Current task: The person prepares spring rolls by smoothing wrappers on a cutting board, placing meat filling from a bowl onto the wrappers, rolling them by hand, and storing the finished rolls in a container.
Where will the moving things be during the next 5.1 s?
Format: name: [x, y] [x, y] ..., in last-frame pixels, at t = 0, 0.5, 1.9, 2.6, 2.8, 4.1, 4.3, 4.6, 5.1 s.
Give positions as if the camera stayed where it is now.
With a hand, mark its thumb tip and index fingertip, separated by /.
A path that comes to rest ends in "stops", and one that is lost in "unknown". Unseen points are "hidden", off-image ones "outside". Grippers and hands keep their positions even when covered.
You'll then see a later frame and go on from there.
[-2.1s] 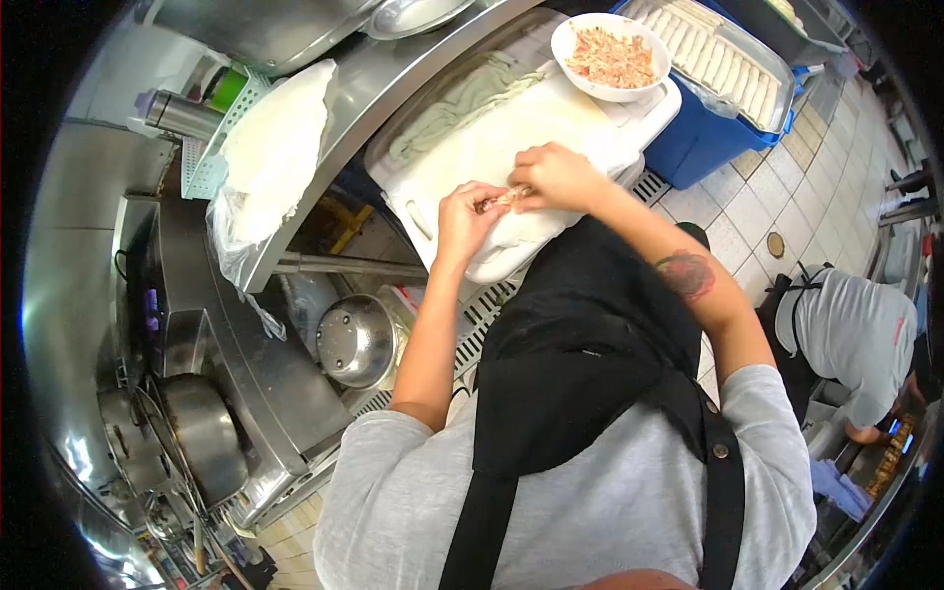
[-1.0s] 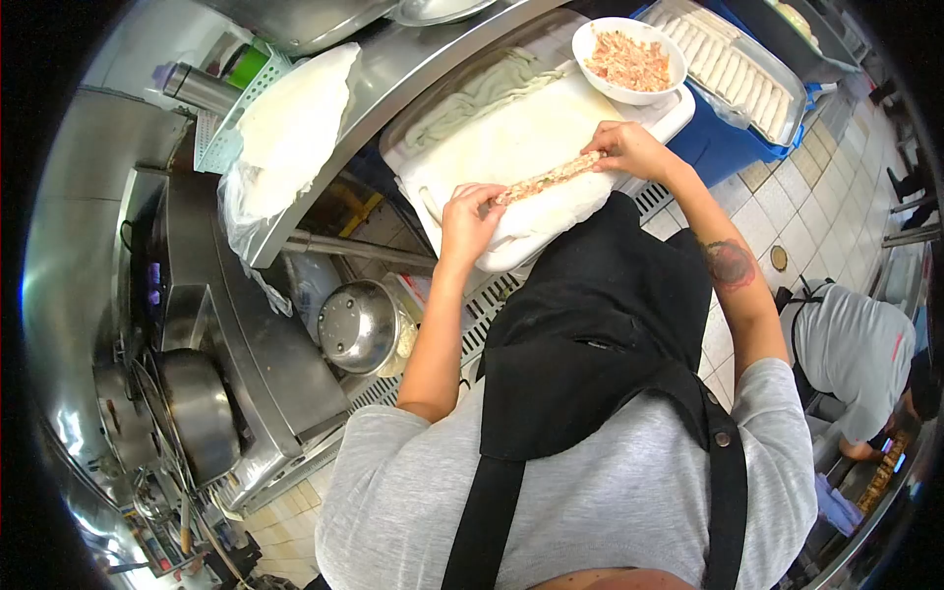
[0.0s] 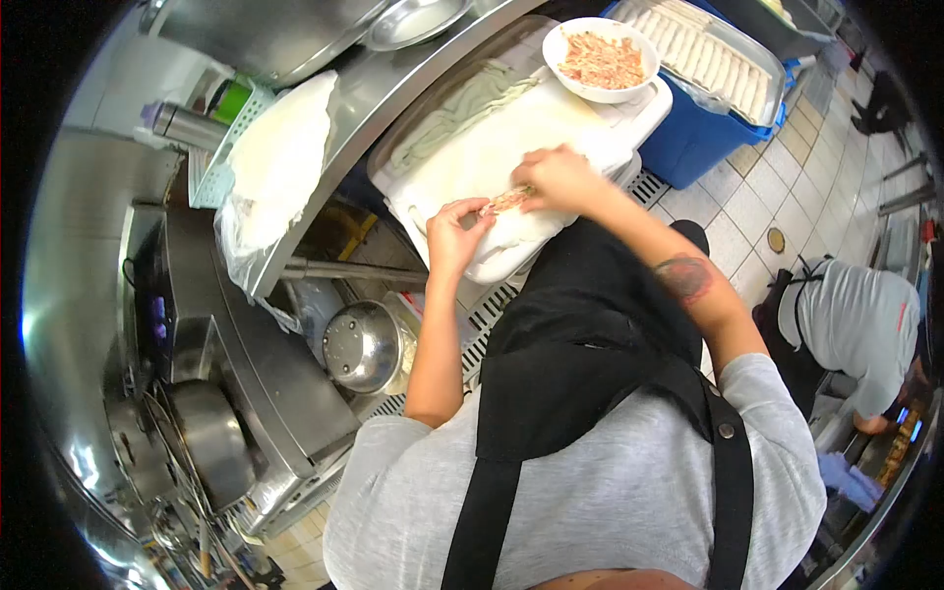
spring roll (white wrapper with meat filling): [524, 195] [532, 185] [508, 178] [519, 172] [520, 176] [519, 183] [521, 181] [522, 181] [532, 176]
left hand: [490, 217]/[484, 203] [486, 225]/[481, 204] [488, 148]/[492, 133] [477, 154]/[499, 135] [475, 154]/[498, 135] [519, 130]/[540, 119] stops
right hand: [531, 210]/[525, 183] [587, 173]/[579, 154] [518, 181]/[506, 173] [494, 206]/[487, 192] [489, 212]/[482, 197] [527, 198]/[516, 180] [516, 203]/[504, 188] [509, 206]/[500, 192] [494, 221]/[490, 204]

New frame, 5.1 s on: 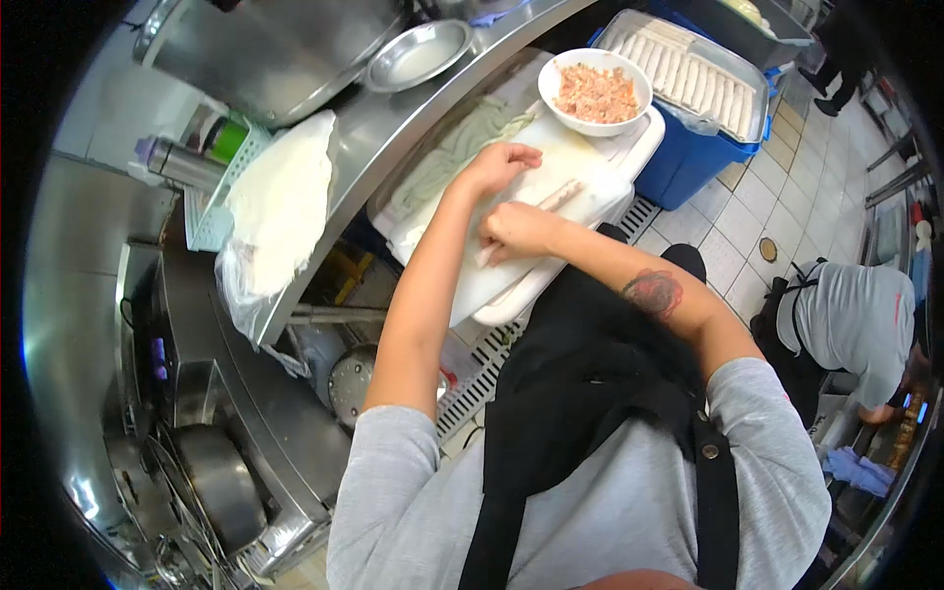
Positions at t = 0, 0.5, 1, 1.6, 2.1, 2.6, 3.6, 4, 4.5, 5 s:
spring roll (white wrapper with meat filling): [534, 215] [525, 223] [521, 229] [528, 223] [520, 216] [519, 218] [510, 216] [505, 208] [510, 203] [508, 193]
left hand: [523, 167]/[540, 155] [494, 192]/[492, 173] [517, 246]/[510, 232] [508, 248]/[504, 238] [487, 238]/[483, 231] [511, 233]/[508, 220] [484, 241]/[476, 225] [471, 226]/[470, 217] [484, 232]/[480, 216] [469, 220]/[470, 212]
right hand: [500, 263]/[495, 245] [540, 231]/[533, 209] [529, 240]/[523, 221] [568, 209]/[556, 193] [559, 186]/[558, 179] [546, 210]/[535, 203] [556, 191]/[543, 180] [542, 176]/[534, 172] [552, 181]/[543, 172] [548, 163]/[542, 156]

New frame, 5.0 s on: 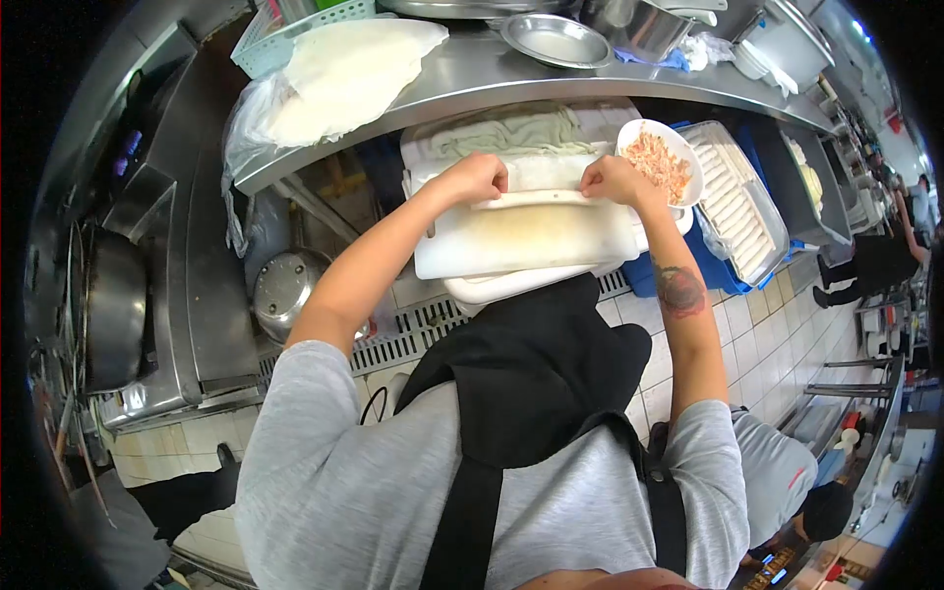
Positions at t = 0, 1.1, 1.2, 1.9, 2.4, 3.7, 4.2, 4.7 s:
spring roll (white wrapper with meat filling): [540, 198] [532, 183] [533, 183] [527, 171] [526, 167] [540, 202] [537, 200] [530, 254]
left hand: [494, 197]/[499, 192] [488, 183]/[488, 179] [491, 190]/[492, 179] [486, 171]/[484, 168] [506, 164]/[506, 158] [542, 266]/[538, 196] [542, 263]/[537, 199] [554, 284]/[562, 289]
right hand: [588, 195]/[586, 187] [577, 177]/[570, 169] [577, 183]/[571, 173] [570, 166]/[565, 161] [556, 176]/[542, 160] [529, 238]/[547, 188] [533, 244]/[546, 194] [567, 278]/[571, 259]

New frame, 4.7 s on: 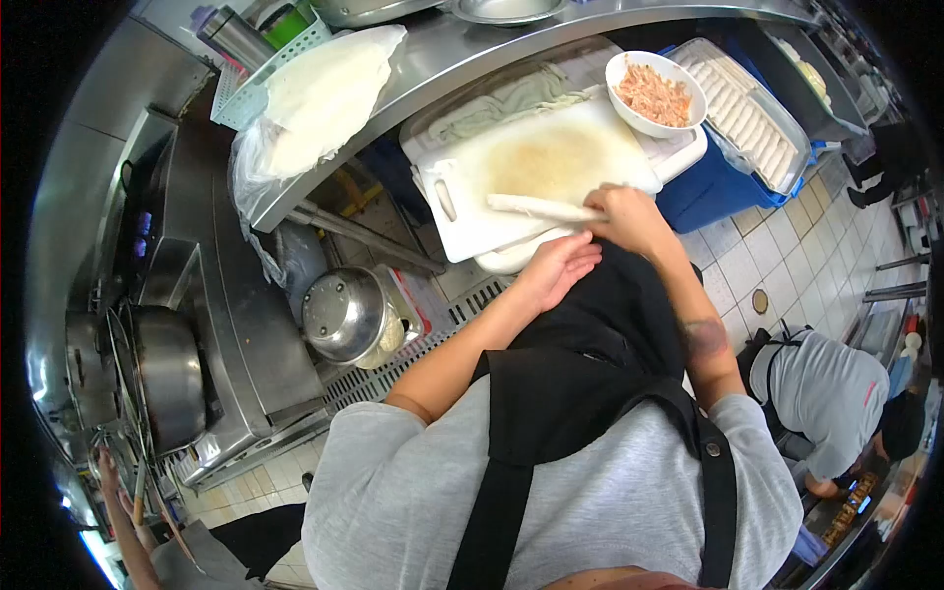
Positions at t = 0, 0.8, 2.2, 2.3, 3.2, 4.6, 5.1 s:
spring roll (white wrapper with meat filling): [552, 211] [650, 252] [652, 192] [687, 178] [583, 177] [654, 149] [783, 110]
left hand: [583, 234]/[593, 238] [671, 265]/[672, 249] [553, 106]/[607, 110] [580, 124]/[638, 110] [625, 159]/[619, 157] [644, 66]/[651, 62] [614, 179]/[609, 147]
right hand: [595, 226]/[594, 206] [657, 246]/[659, 234] [687, 245]/[695, 180] [732, 204]/[738, 156] [601, 139]/[603, 132] [641, 178]/[634, 148] [791, 127]/[790, 119]

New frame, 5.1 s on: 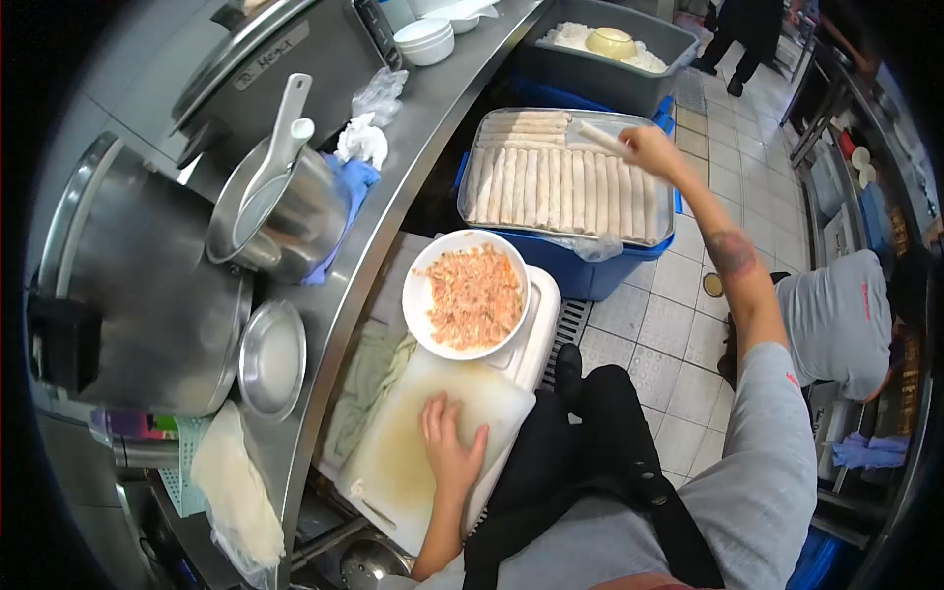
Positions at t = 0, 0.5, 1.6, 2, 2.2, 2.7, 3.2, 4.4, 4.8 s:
spring roll (white wrapper with meat filling): [609, 142] [590, 141] hidden hidden hidden hidden hidden hidden hidden
round thin white spring roll wrapper: hidden hidden [226, 535] [228, 496] [194, 508] [376, 556] [418, 471] [414, 489] [414, 489]
left hand: [483, 427]/[458, 404] [487, 422]/[463, 399] [285, 498]/[260, 496] [222, 447]/[222, 444] [164, 482]/[165, 470] [307, 520]/[310, 501] [409, 512]/[408, 508] [413, 474]/[394, 450] [421, 466]/[376, 440]
right hand: [628, 154]/[622, 143] [608, 140]/[598, 137] [699, 297]/[710, 272] [652, 320]/[660, 293] [595, 354]/[598, 322] [418, 503]/[389, 448] [499, 470]/[473, 481] [295, 402]/[284, 389] [335, 455]/[320, 440]

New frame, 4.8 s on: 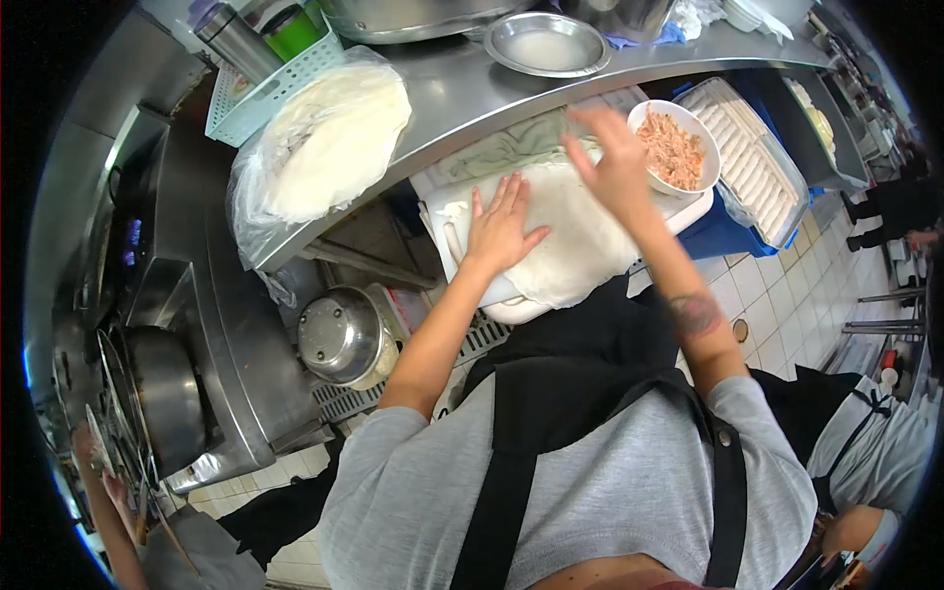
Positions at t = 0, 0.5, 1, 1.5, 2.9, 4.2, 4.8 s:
left hand: [546, 229]/[523, 180] [546, 229]/[520, 178] [537, 219]/[508, 179] [499, 271]/[493, 251] [501, 271]/[483, 228] [500, 272]/[489, 241] [500, 271]/[492, 244]
right hand: [567, 137]/[574, 115] [572, 211]/[605, 177] [600, 159]/[611, 126] [538, 85]/[540, 57] [577, 237]/[613, 190] [606, 90]/[615, 71] [593, 243]/[617, 202]

